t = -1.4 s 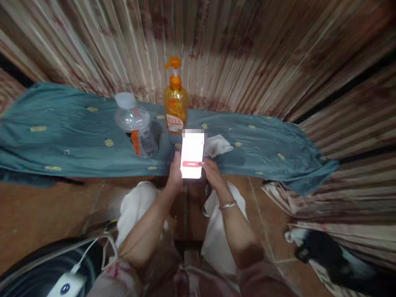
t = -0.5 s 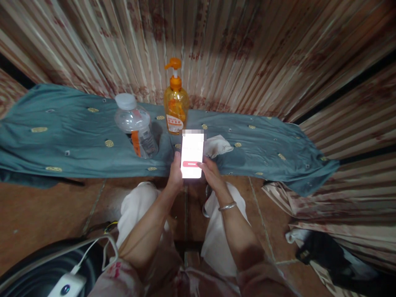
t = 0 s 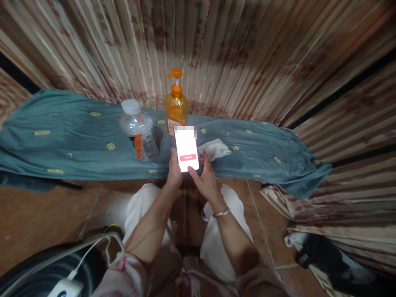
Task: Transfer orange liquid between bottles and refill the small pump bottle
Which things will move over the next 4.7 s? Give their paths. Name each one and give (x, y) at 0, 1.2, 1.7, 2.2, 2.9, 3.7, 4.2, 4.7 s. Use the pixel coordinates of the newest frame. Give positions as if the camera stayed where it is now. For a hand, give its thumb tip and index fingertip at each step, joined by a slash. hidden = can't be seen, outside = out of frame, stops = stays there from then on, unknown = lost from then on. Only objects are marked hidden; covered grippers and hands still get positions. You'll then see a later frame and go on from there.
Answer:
smartphone: (187, 149) (214, 162) (258, 181) (277, 164) (292, 150) stops
left hand: (171, 145)/(187, 148) (212, 166)/(213, 156) (236, 183)/(227, 171) (220, 167)/(213, 158) (222, 162)/(215, 158) (218, 157)/(213, 154) (181, 148)/(184, 145) unknown
right hand: (187, 167)/(202, 151) (201, 178)/(222, 162) (258, 193)/(254, 188) unknown

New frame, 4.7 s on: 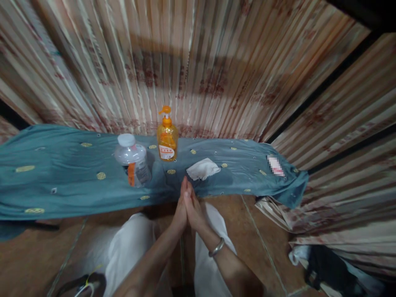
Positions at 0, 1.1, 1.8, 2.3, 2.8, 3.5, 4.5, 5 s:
clear plastic bottle with orange label: (133, 163) (131, 160) (155, 158) (149, 161) (151, 161) (154, 159) (155, 158) (156, 157)
white bottle cap: (126, 140) (126, 140) (153, 140) hidden hidden hidden hidden (179, 166)
right hand: (182, 191)/(182, 181) (186, 173)/(185, 169) (187, 175)/(186, 171) (136, 136)/(145, 136) (138, 138)/(147, 139) (148, 145)/(149, 141) (157, 139)/(149, 142) (178, 170)/(180, 164)

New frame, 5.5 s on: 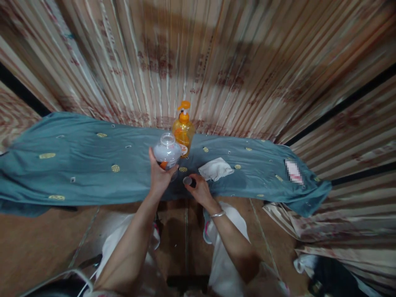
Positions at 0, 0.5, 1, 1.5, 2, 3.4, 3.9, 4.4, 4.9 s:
orange soap bottle: (183, 137) (183, 137) (180, 135) (198, 137) (205, 181) (207, 198) (207, 197) (205, 195) (204, 195)
orange pump head with tube: (184, 111) (184, 111) (184, 112) (215, 112) (225, 164) stops
right hand: (187, 184)/(186, 178) (191, 158)/(197, 145) (177, 121)/(182, 115) (200, 121)/(209, 117) (204, 169)/(215, 163) (207, 172)/(214, 165) (207, 172)/(217, 164) stops

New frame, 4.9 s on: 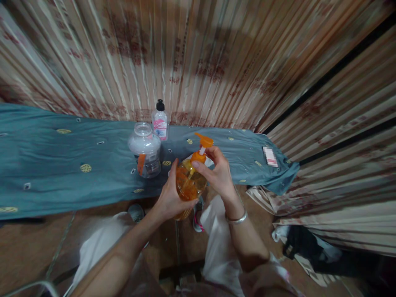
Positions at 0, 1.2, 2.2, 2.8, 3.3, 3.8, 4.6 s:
orange soap bottle: (188, 186) (192, 185) (188, 183) (187, 181) (190, 182) (190, 181) (189, 176)
orange pump head with tube: (202, 151) (225, 134) (350, 60) (181, 133) (172, 141) (171, 142) (172, 139)
right hand: (190, 161)/(199, 152) (217, 145)/(213, 136) (326, 79)/(311, 81) (185, 131)/(180, 130) (171, 140)/(170, 141) (174, 140)/(170, 140) (194, 147)/(194, 143)

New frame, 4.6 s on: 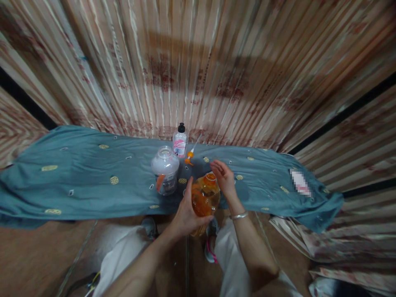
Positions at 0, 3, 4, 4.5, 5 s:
clear plastic bottle with orange label: (166, 172) (245, 171) (253, 191) (250, 179) (252, 170)
orange soap bottle: (205, 197) hidden (210, 168) (214, 168) hidden
right hand: (212, 166)/(211, 162) (216, 179)/(227, 172) (242, 207)/(250, 197) (245, 198)/(252, 184) (253, 190)/(260, 169)

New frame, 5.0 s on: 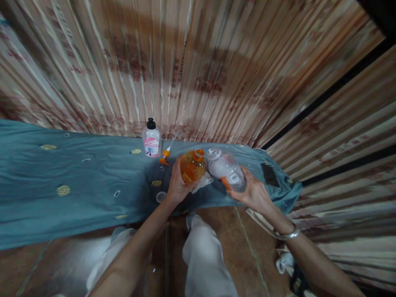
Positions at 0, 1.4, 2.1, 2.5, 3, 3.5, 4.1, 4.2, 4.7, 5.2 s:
clear plastic bottle with orange label: (226, 169) (235, 164) (243, 169) (247, 170) (249, 171) (251, 172) (251, 171) (252, 171) (249, 170) (248, 170)
orange soap bottle: hidden (196, 167) (197, 168) (201, 167) (203, 168) (204, 168) (204, 168) (204, 168) (201, 167) (200, 167)
right hand: (228, 189)/(234, 167) (240, 182)/(245, 155) (247, 187)/(255, 162) (249, 189)/(260, 164) (252, 189)/(260, 165) (254, 188)/(262, 163) (257, 188)/(264, 162) (258, 188)/(265, 162) (256, 186)/(261, 161) (255, 187)/(261, 162)

